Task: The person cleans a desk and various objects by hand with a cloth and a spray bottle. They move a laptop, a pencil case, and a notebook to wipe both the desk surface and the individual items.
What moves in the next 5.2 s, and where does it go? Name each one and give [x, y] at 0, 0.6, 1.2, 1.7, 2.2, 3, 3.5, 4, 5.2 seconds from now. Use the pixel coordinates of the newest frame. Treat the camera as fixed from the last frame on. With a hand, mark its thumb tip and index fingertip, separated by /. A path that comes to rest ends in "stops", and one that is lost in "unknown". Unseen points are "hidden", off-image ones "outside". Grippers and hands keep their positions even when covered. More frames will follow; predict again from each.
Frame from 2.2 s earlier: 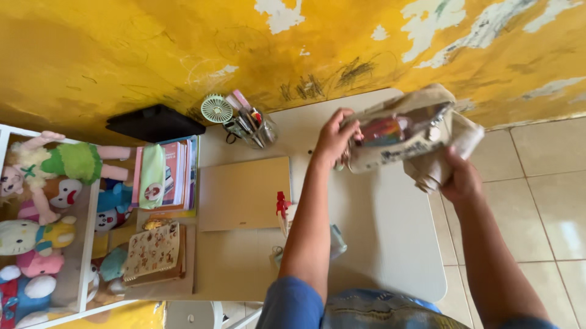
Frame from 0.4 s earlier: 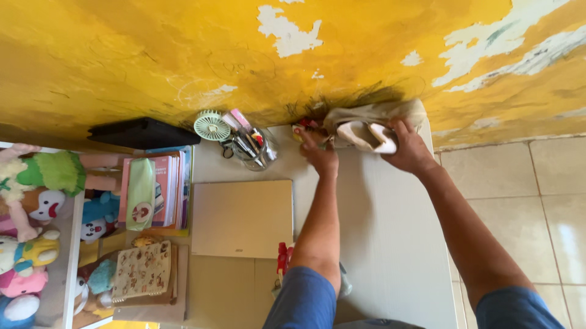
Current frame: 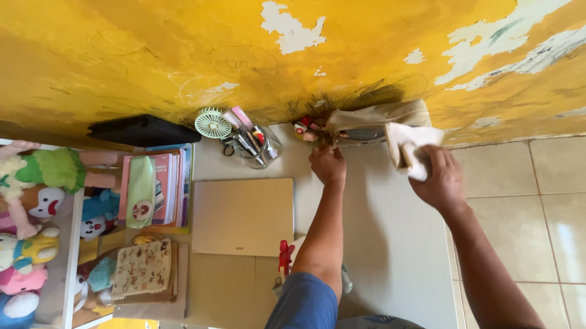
folded beige cloth: [411, 148] [435, 126] [426, 114] [443, 133] [409, 187] [408, 218] [416, 262] [418, 267] [401, 210]
light blue translucent zip pouch: [346, 281] [346, 281] [346, 281] [346, 281] [346, 281] [323, 277] [358, 280] [405, 182] [372, 149]
left hand: [338, 147]/[330, 143] [326, 117]/[323, 117] [336, 110]/[336, 110] [321, 136]/[310, 134] [395, 282]/[396, 270] [317, 304]/[296, 272] [344, 298]/[332, 285] [373, 192]/[372, 183] [351, 296]/[339, 287]
right hand: [414, 170]/[424, 148] [425, 138]/[443, 110] [416, 144]/[420, 106] [429, 146]/[453, 123] [407, 206]/[394, 189] [405, 240]/[389, 214] [412, 284]/[403, 263] [409, 289]/[405, 265] [404, 228]/[384, 212]

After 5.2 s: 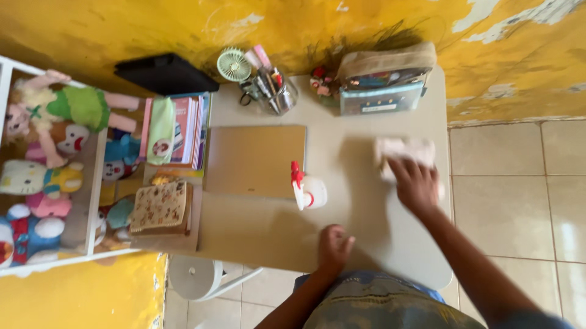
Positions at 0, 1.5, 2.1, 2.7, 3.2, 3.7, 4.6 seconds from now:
folded beige cloth: [406, 159] [371, 231] [352, 200] [356, 231] [333, 246] [323, 243] [337, 234]
white spray bottle with red nozzle: [309, 190] [303, 244] [202, 234] [189, 215] [197, 215] [192, 225] [192, 225]
left hand: [352, 237]/[341, 229] [321, 230]/[314, 216] [205, 219]/[199, 211] [185, 207]/[183, 200] [204, 213]/[190, 202] [248, 239]/[238, 232] [328, 224]/[335, 225]
right hand: [408, 176]/[390, 160] [382, 243]/[360, 238] [352, 218]/[338, 204] [340, 239]/[348, 224] [360, 192]/[387, 177] [309, 263]/[318, 227] [322, 261]/[340, 227]

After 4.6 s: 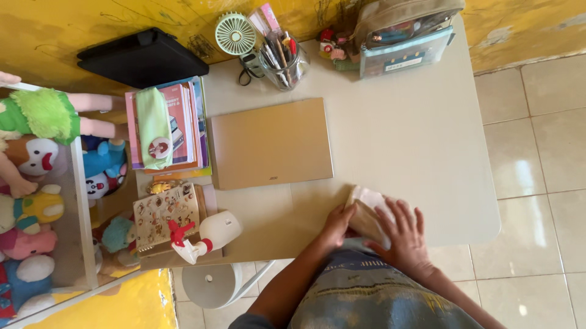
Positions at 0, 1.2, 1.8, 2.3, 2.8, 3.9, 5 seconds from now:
folded beige cloth: [370, 214] [366, 197] [297, 234] [297, 234] [297, 234] [297, 234] [301, 230]
silver Acer laptop: [272, 144] [272, 144] [269, 144] [279, 149] [398, 149] [416, 149] [403, 155]
left hand: [355, 205]/[358, 205] [272, 209]/[268, 207] [233, 162]/[223, 164] [230, 165]/[232, 169] [332, 166]/[332, 169] [357, 168]/[347, 165] [236, 241]/[201, 232]
right hand: [366, 244]/[380, 206] [353, 212]/[345, 200] [325, 160]/[333, 147] [341, 153]/[345, 150] [479, 142]/[471, 156] [495, 138]/[484, 149] [312, 241]/[295, 232]

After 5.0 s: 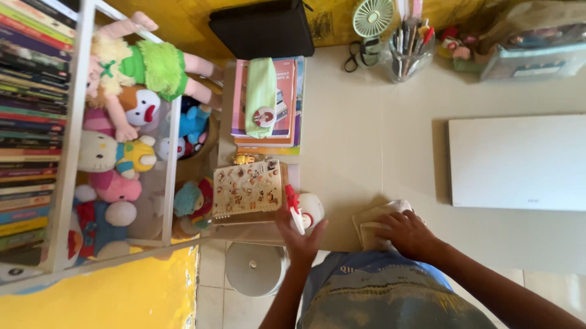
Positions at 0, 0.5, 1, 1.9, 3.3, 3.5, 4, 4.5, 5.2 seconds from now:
folded beige cloth: [383, 224] [386, 162] [369, 172] [359, 164] [390, 105] [400, 134] [406, 175] [422, 170] [402, 210]
white spray bottle with red nozzle: [304, 211] [341, 192] [324, 194] [315, 181] [303, 162] stops
glass jar of pens: [409, 53] [409, 53] [409, 53] [409, 53] [384, 108] [372, 130] [365, 145] [371, 173] [388, 163]
left hand: [323, 222]/[289, 207] [353, 192]/[343, 170] [338, 173]/[328, 162] [326, 193]/[295, 175] [383, 137]/[371, 134] [368, 149]/[358, 148] [373, 163]/[363, 159] [371, 190]/[361, 184] [386, 190]/[371, 181]
right hand: [389, 238]/[372, 226] [374, 183]/[383, 158] [369, 189]/[364, 167] [358, 186]/[350, 164] [379, 134]/[379, 107] [381, 171]/[385, 145] [411, 199]/[414, 180] [421, 199]/[434, 168] [427, 185]/[395, 182]

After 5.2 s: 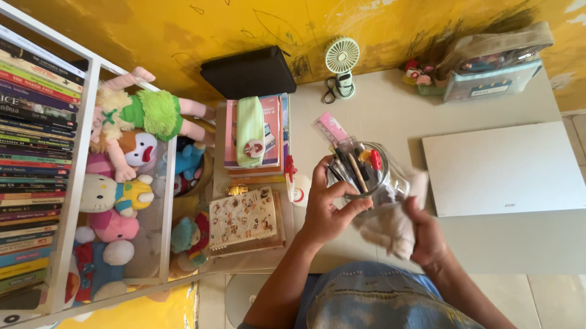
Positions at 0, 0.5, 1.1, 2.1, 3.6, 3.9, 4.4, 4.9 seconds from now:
folded beige cloth: [394, 222] [419, 182] [405, 162] [410, 183] [412, 186] [393, 171] [385, 129] [386, 88]
glass jar of pens: [368, 176] [369, 193] [383, 209] [362, 174] [388, 185] [361, 179] [366, 211] [362, 199]
left hand: [372, 203]/[359, 196] [371, 218]/[362, 206] [346, 220]/[344, 210] [365, 186]/[357, 180] [391, 211]/[376, 202] [372, 195]/[359, 195] [374, 233]/[362, 228] [372, 220]/[361, 215]
right hand: [413, 196]/[385, 198] [420, 211]/[425, 177] [423, 183]/[389, 177] [396, 213]/[410, 187] [411, 185]/[391, 180] [390, 194]/[397, 173] [383, 144]/[371, 131] [384, 111]/[373, 95]

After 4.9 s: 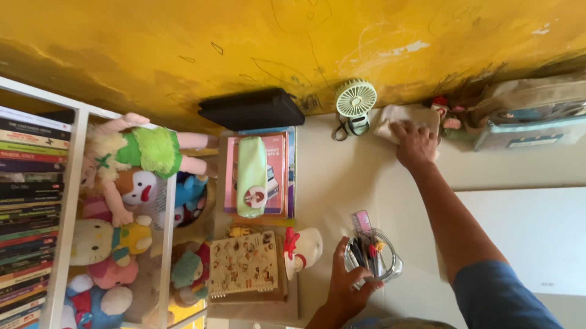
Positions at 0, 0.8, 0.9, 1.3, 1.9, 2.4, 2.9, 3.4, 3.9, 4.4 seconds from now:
folded beige cloth: [407, 123] [402, 122] [402, 119] [403, 176] [412, 181] [399, 193] [399, 192] [393, 191] [389, 193] [373, 126]
glass jar of pens: [372, 258] [373, 257] [375, 254] [372, 239] [413, 147] [416, 129] [421, 123] stops
mint green mini fan: [356, 103] [356, 103] [356, 103] [356, 103] [356, 103] [356, 103] [356, 103] [354, 110] [343, 118] [335, 112]
left hand: [380, 285]/[369, 278] [382, 286]/[370, 279] [384, 287]/[371, 279] [381, 268]/[370, 262] [424, 177]/[405, 170] [420, 150]/[408, 145] [421, 143]/[411, 136] [365, 132]/[332, 128] [361, 133]/[351, 131] [355, 127]/[346, 120]
right hand: [403, 148]/[392, 130] [407, 138]/[387, 126] [407, 136]/[389, 123] [407, 190]/[389, 181] [384, 167]/[389, 144] [382, 211]/[378, 190] [382, 212]/[378, 190] [383, 216]/[379, 191] [381, 221]/[372, 198] [355, 142]/[352, 132]

